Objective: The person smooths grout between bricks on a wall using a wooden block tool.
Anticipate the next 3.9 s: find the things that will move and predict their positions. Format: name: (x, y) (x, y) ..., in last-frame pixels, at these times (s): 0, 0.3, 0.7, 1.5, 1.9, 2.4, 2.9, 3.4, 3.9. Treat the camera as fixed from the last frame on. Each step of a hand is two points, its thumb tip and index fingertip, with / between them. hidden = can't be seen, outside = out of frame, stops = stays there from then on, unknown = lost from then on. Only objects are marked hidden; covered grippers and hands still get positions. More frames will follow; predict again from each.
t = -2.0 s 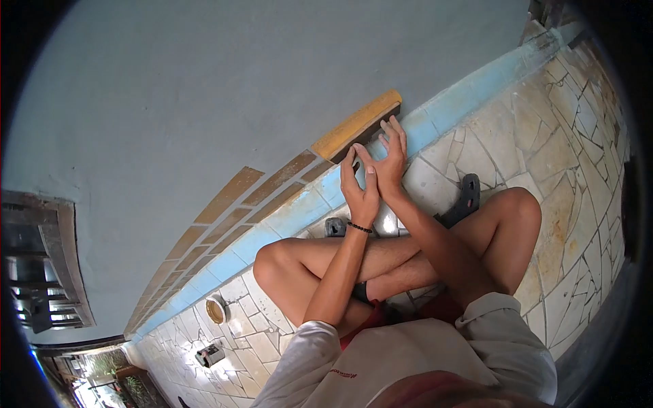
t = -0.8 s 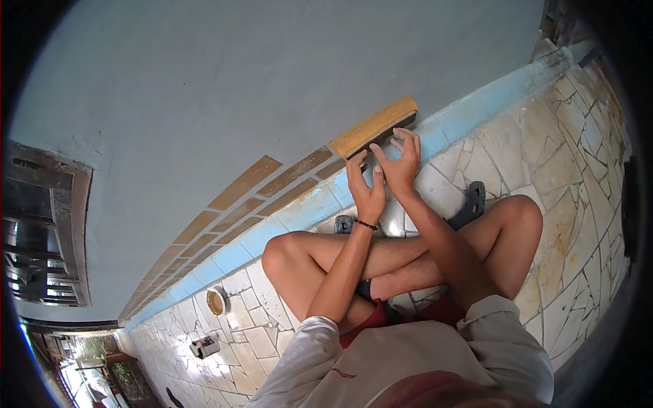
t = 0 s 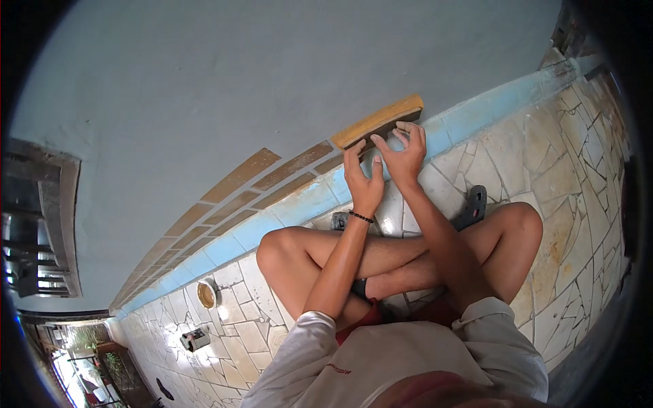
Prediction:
left hand: (375, 157)/(364, 142) (374, 162)/(362, 150) (374, 157)/(361, 147) (377, 159)/(365, 148) (378, 157)/(368, 146) (383, 161)/(375, 148) stops

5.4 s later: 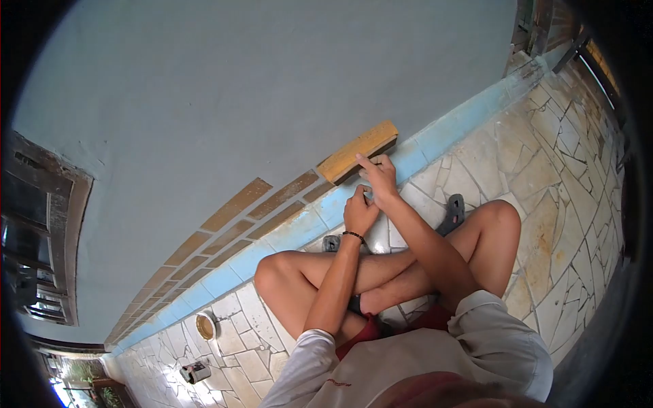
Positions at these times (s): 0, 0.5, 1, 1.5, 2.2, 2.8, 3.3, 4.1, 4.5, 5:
yellow sponge block with dark backing: (358, 152) (375, 161) (422, 142) (408, 147) (402, 148) stops
left hand: (374, 199)/(368, 192) (386, 215)/(378, 206) (394, 217)/(385, 208) (395, 218)/(387, 209) stops
right hand: (358, 155)/(369, 163) (381, 160)/(386, 168) (426, 140)/(439, 148) (410, 145)/(431, 147) (404, 146)/(424, 147) (404, 145)/(425, 145) (402, 144)/(423, 145) (392, 157)/(420, 143) (388, 165)/(418, 143) (386, 164)/(419, 143)

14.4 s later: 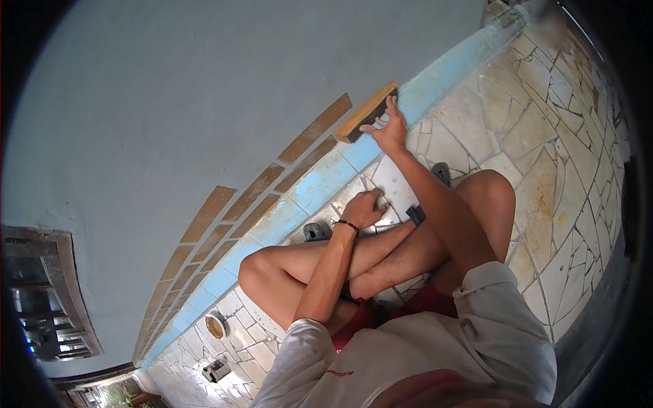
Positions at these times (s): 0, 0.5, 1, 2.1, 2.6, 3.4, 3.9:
right hand: (361, 127)/(388, 95) (361, 132)/(386, 100) (355, 131)/(386, 100) (354, 133)/(387, 102) (360, 133)/(391, 103) (357, 131)/(387, 104) (374, 113)/(389, 107)

